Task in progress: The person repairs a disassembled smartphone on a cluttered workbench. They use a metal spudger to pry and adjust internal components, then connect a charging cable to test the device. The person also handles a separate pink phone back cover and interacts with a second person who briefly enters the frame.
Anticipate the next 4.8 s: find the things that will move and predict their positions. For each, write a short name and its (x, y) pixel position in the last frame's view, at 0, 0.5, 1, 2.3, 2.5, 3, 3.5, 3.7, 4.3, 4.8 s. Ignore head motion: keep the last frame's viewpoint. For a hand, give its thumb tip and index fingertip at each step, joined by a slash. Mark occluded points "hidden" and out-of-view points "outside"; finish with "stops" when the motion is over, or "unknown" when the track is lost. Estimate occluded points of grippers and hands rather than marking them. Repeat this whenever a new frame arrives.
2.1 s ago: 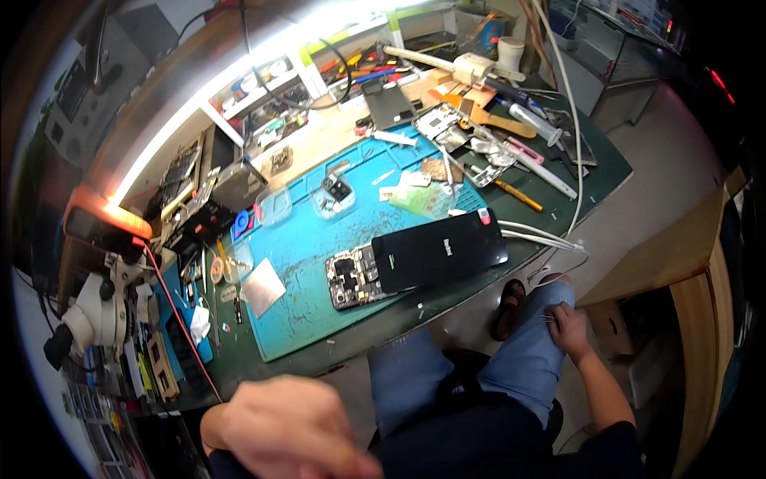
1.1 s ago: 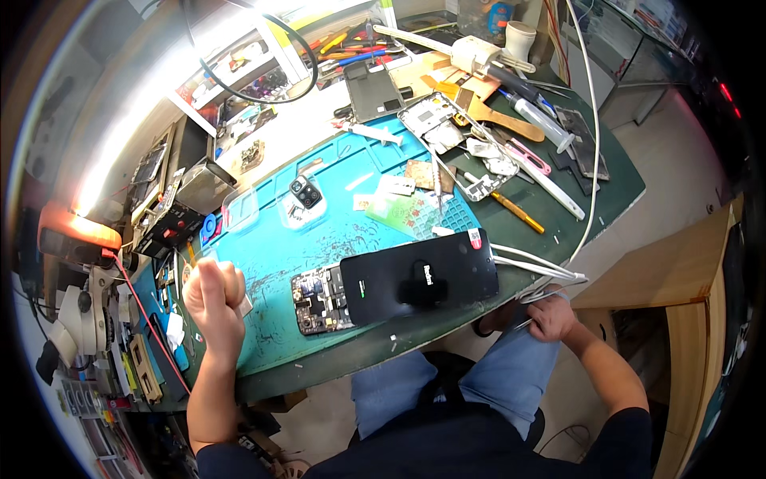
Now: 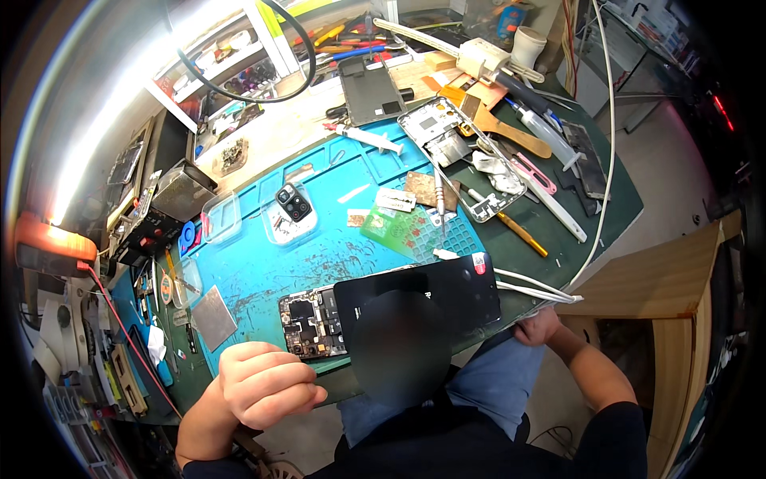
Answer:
silver phone mid-frame: (458, 158) (458, 158) (458, 158) (458, 158) (458, 158) (458, 158) (456, 155) (457, 146) (447, 97) (403, 126)
left hand: (325, 392)/(312, 386) (301, 371)/(312, 372) (285, 337)/(297, 331) (262, 268)/(266, 240) (260, 266)/(263, 235) (265, 265)/(262, 235) (270, 266)/(265, 235) stops
right hand: (515, 328)/(510, 314) (517, 329)/(517, 321) (539, 294)/(546, 260) (619, 144)/(611, 147) (641, 167)/(630, 156) (518, 218)/(529, 201) (505, 168)/(517, 174) (510, 161)/(517, 164) (516, 103)/(515, 100) (501, 162)/(503, 148)

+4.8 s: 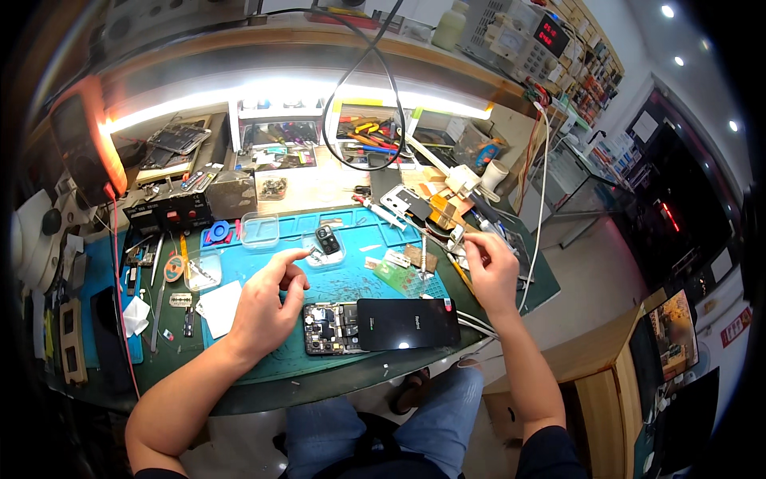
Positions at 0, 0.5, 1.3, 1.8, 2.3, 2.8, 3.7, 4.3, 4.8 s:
left hand: (296, 284)/(304, 255) (296, 279)/(299, 264) (285, 280)/(288, 256) (295, 278)/(298, 254) (298, 280)/(300, 255) (287, 277)/(290, 250) (281, 278)/(283, 253) (294, 282)/(297, 258) (297, 282)/(301, 259)
right hand: (465, 248)/(468, 239) (437, 419)/(430, 405) (462, 346)/(457, 339) (438, 233)/(441, 226) (440, 231)/(441, 227) (514, 316)/(505, 315) (456, 354)/(451, 349) (459, 208)/(455, 203) (451, 204)/(448, 198)

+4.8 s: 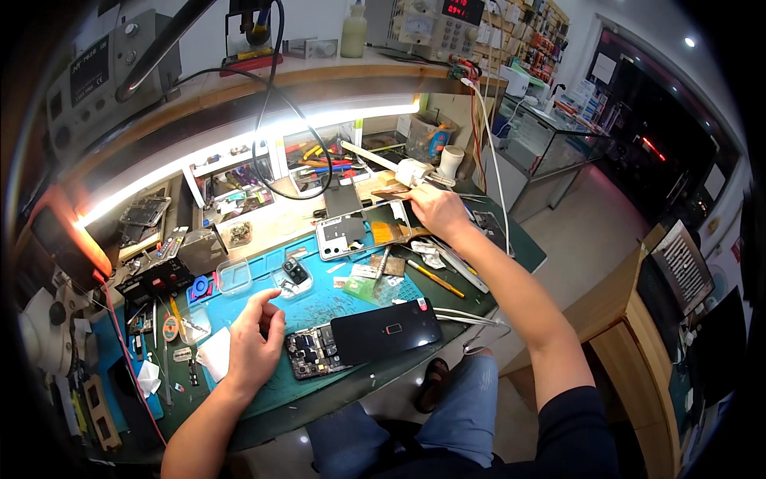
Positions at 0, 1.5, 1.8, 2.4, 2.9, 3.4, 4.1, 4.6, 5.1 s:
pink copper-backed phone panel: (396, 193) (327, 334) (341, 344) (349, 353) (344, 362) (344, 367) (343, 367) (337, 377) (337, 380)
left hand: (279, 316)/(278, 294) (307, 338)/(315, 316) (316, 348)/(327, 329) (314, 346)/(331, 332) (306, 335)/(310, 322) (297, 325)/(309, 329) (306, 336)/(308, 325) (310, 344)/(318, 328) (310, 346)/(323, 334)
right hand: (414, 202)/(410, 198) (365, 362)/(359, 336) (373, 370)/(365, 350) (381, 377)/(375, 371) (380, 383)/(374, 374) (383, 381)/(378, 375) (381, 383)/(377, 377) (380, 392)/(376, 383) (380, 393)/(378, 387)

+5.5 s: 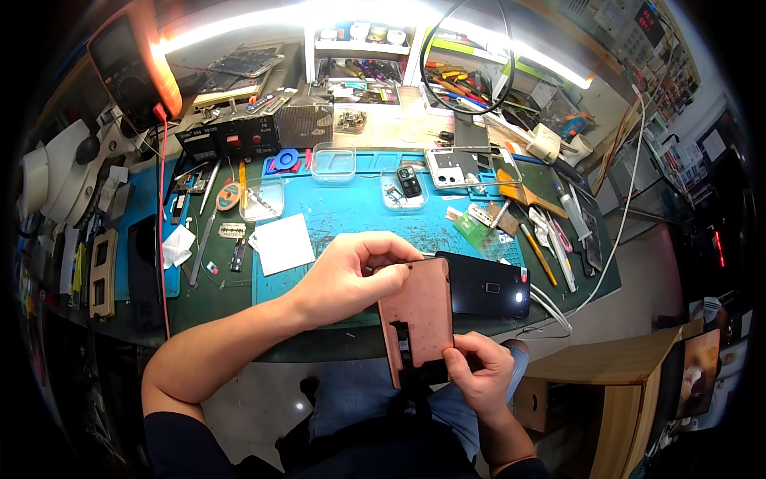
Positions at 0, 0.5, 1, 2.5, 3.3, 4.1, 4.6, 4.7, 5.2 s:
pink copper-backed phone panel: (416, 322) (417, 327) (412, 307) (423, 306) (424, 307) (550, 390) (560, 417) hidden hidden
left hand: (402, 272)/(417, 265) (399, 272)/(417, 264) (389, 239)/(405, 227) (400, 237)/(407, 221) (399, 234)/(406, 222) (329, 195)/(334, 215) (288, 159)/(311, 152) (294, 162)/(314, 154) (297, 164)/(308, 157)
right hand: (443, 349)/(442, 342) (445, 353)/(440, 347) (455, 357)/(441, 337) (452, 356)/(436, 336) (441, 370)/(438, 330) (525, 411)/(526, 399) (551, 432)/(545, 431) (559, 430)/(550, 428) (471, 386)/(493, 380)

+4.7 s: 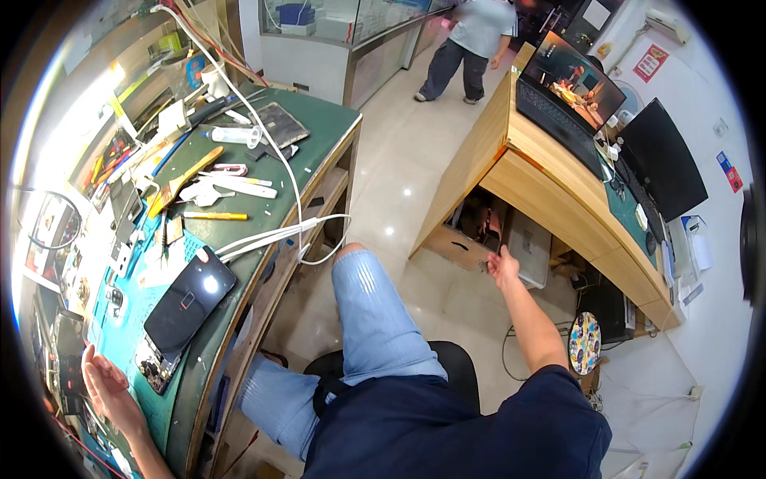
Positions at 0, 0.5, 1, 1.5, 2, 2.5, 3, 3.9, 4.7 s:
thin metal spudger: hidden hidden hidden hidden hidden hidden hidden (268, 164) (229, 379)
left hand: (86, 362)/(89, 342) (85, 364)/(86, 352) (90, 376)/(85, 362) (145, 416)/(140, 399) (116, 370)/(95, 346) (112, 359)/(106, 340) (119, 360)/(110, 341) (133, 354)/(117, 330) (156, 368)/(148, 343)
right hand: (499, 247)/(489, 254) (368, 315)/(382, 287) (357, 296)/(344, 284) (354, 301)/(339, 291) (361, 289)/(342, 283) (364, 288)/(349, 283) (341, 323)/(327, 325) (265, 170)/(267, 159) (231, 380)/(210, 376)

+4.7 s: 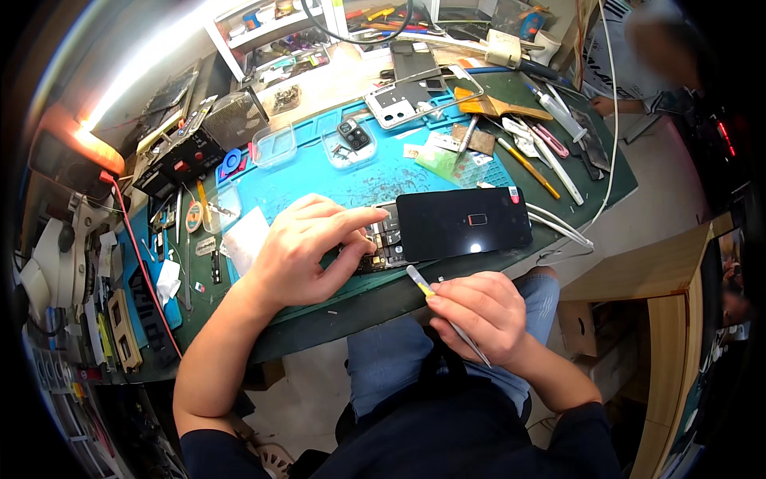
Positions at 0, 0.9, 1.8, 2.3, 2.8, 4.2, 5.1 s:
left hand: (354, 240)/(381, 214) (356, 255)/(391, 229) (356, 255)/(391, 226) (354, 257)/(390, 226) (349, 257)/(384, 228) (358, 255)/(381, 226) (360, 255)/(381, 231)

